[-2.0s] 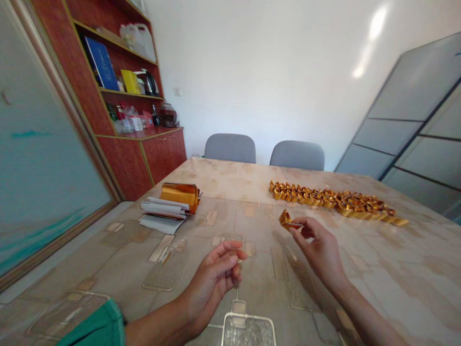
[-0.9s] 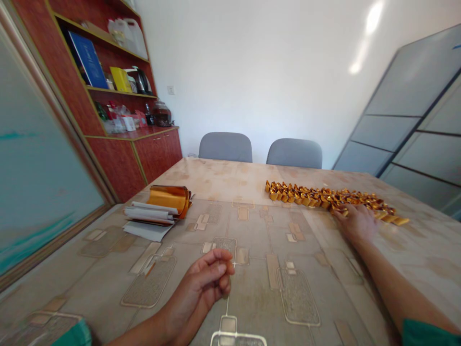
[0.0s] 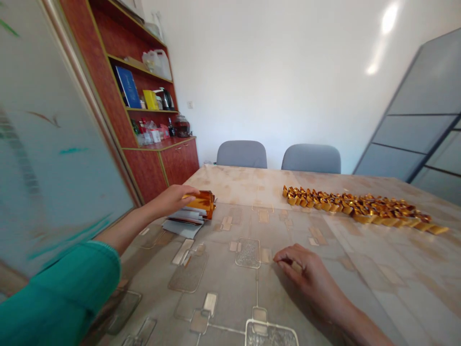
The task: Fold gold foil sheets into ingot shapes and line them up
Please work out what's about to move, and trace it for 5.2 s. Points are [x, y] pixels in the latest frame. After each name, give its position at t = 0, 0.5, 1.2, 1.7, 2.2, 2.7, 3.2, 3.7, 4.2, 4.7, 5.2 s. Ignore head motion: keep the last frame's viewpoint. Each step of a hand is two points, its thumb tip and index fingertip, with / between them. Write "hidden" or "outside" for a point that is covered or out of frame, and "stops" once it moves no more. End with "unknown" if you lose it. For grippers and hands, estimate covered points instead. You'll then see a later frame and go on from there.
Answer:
gold foil sheet with white back: [201, 200] [199, 201] [242, 206] [283, 251] [288, 293] [281, 283] [281, 279] [282, 283] [280, 282] [279, 279] [284, 280]
left hand: [199, 199]/[201, 198] [191, 210]/[188, 212] [220, 225]/[226, 220] [262, 274]/[271, 250] [265, 294]/[275, 286] [267, 300]/[275, 284] [261, 278]/[268, 275] [259, 284]/[264, 281] [263, 283]/[264, 281] [262, 278]/[263, 278] [273, 298]/[285, 292]
right hand: [282, 262]/[275, 268] [282, 262]/[277, 269] [304, 238]/[283, 236] [296, 254]/[301, 253] [303, 297]/[297, 304] [308, 305]/[301, 310] [298, 276]/[305, 286] [299, 277]/[306, 286] [297, 273]/[307, 284] [297, 270]/[305, 277] [299, 268]/[303, 270]

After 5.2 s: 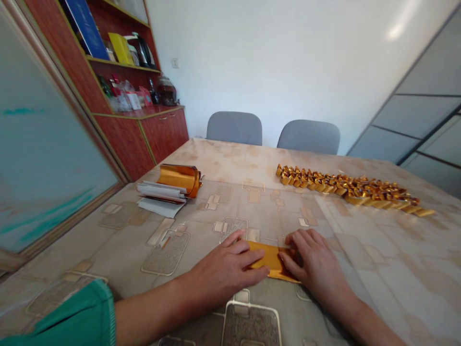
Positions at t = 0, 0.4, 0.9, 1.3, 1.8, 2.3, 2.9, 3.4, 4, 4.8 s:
gold foil sheet with white back: [269, 260] [271, 259] [270, 261] [265, 261] [266, 262] [270, 265] [272, 257] [264, 264] [263, 265] [258, 264]
left hand: [256, 279]/[269, 273] [257, 282]/[269, 276] [246, 277]/[261, 275] [231, 277]/[246, 273] [230, 285]/[246, 282] [255, 289]/[255, 285] [265, 278]/[261, 277] [247, 290]/[253, 281] [240, 283]/[244, 282] [235, 264]/[237, 265]
right hand: [286, 248]/[290, 251] [278, 293]/[262, 286] [282, 301]/[272, 290] [266, 306]/[262, 278] [275, 310]/[271, 285] [288, 302]/[280, 296] [282, 279]/[280, 281] [289, 285]/[280, 292] [251, 292]/[253, 300] [254, 271]/[258, 289]

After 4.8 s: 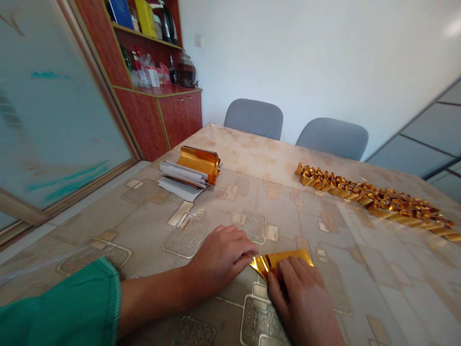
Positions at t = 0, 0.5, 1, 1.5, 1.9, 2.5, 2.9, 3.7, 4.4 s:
gold foil sheet with white back: [278, 261] [277, 262] [277, 262] [277, 262] [276, 262] [280, 268] [283, 269] [283, 293] [265, 283]
left hand: [253, 257]/[254, 258] [252, 253]/[254, 257] [251, 261]/[255, 264] [259, 313]/[269, 285] [253, 299]/[263, 281] [259, 329]/[271, 291] [268, 336]/[274, 292] [267, 282]/[272, 268] [256, 266]/[261, 258]
right hand: [274, 268]/[275, 286] [275, 267]/[276, 284] [275, 269]/[276, 279] [276, 270]/[275, 278] [272, 270]/[269, 273] [285, 288]/[274, 268] [309, 274]/[300, 279] [295, 267]/[279, 272] [273, 253]/[269, 245]

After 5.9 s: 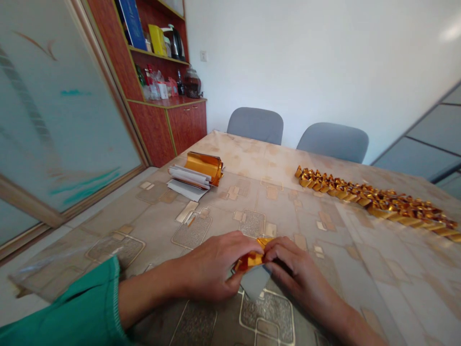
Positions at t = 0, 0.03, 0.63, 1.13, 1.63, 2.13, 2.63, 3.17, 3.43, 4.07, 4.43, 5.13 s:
gold foil sheet with white back: [255, 264] [255, 264] [255, 259] [255, 256] [256, 255] [254, 256] [256, 253] [257, 254] [257, 254] [261, 252] stops
left hand: [240, 275]/[265, 259] [238, 280]/[266, 259] [241, 274]/[239, 275] [239, 265]/[235, 270] [235, 263]/[233, 268] [231, 264]/[234, 266] [244, 281]/[255, 273] [226, 283]/[250, 272] [239, 278]/[256, 275] [250, 271]/[251, 274] [261, 260]/[253, 261] [260, 250]/[258, 252]
right hand: [268, 262]/[268, 271] [268, 261]/[268, 271] [263, 284]/[263, 279] [263, 263]/[267, 276] [262, 263]/[265, 271] [261, 263]/[266, 273] [260, 263]/[265, 266] [264, 265]/[261, 274] [265, 267]/[262, 275] [275, 282]/[258, 277] [272, 245]/[264, 245] [271, 244]/[273, 249]

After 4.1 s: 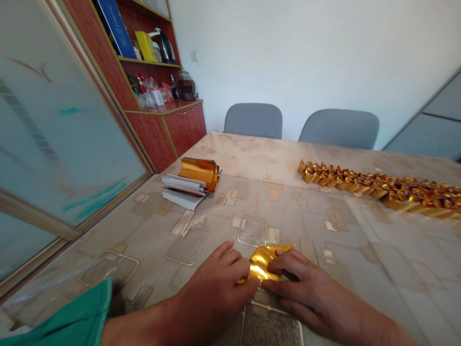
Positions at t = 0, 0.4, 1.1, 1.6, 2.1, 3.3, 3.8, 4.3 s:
gold foil sheet with white back: [263, 263] [268, 265] [265, 266] [268, 265] [252, 259] [279, 291] [279, 277] [277, 281]
left hand: [251, 286]/[253, 288] [264, 271]/[255, 272] [261, 260]/[260, 261] [259, 249]/[251, 267] [251, 237]/[245, 257] [259, 301]/[271, 289] [266, 293]/[275, 266] [263, 297]/[275, 277]
right hand: [279, 299]/[259, 293] [274, 254]/[266, 255] [273, 253]/[275, 260] [293, 240]/[296, 249] [282, 265]/[276, 243] [294, 328]/[287, 317] [295, 301]/[286, 301] [291, 304]/[284, 303]

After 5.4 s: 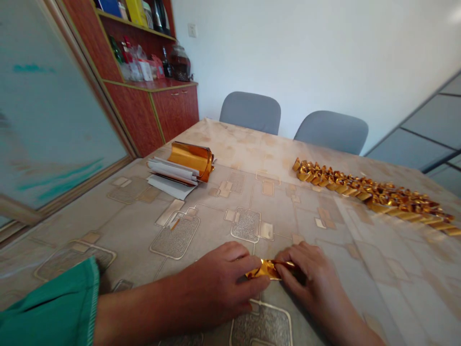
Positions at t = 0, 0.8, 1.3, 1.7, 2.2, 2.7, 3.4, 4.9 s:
gold foil sheet with white back: [267, 270] [272, 270] [271, 271] [273, 266] [276, 269] [275, 268] [275, 268] [278, 260]
left hand: [254, 300]/[266, 286] [253, 299]/[259, 288] [252, 299]/[266, 287] [253, 302]/[275, 282] [256, 303]/[272, 288] [255, 301]/[272, 287] [264, 305]/[271, 289] [272, 263]/[270, 265]
right hand: [278, 264]/[278, 272] [278, 264]/[280, 265] [275, 262]/[279, 267] [277, 270]/[274, 271] [292, 273]/[280, 263] [282, 267]/[287, 271] [284, 264]/[287, 267] [277, 267]/[280, 269]

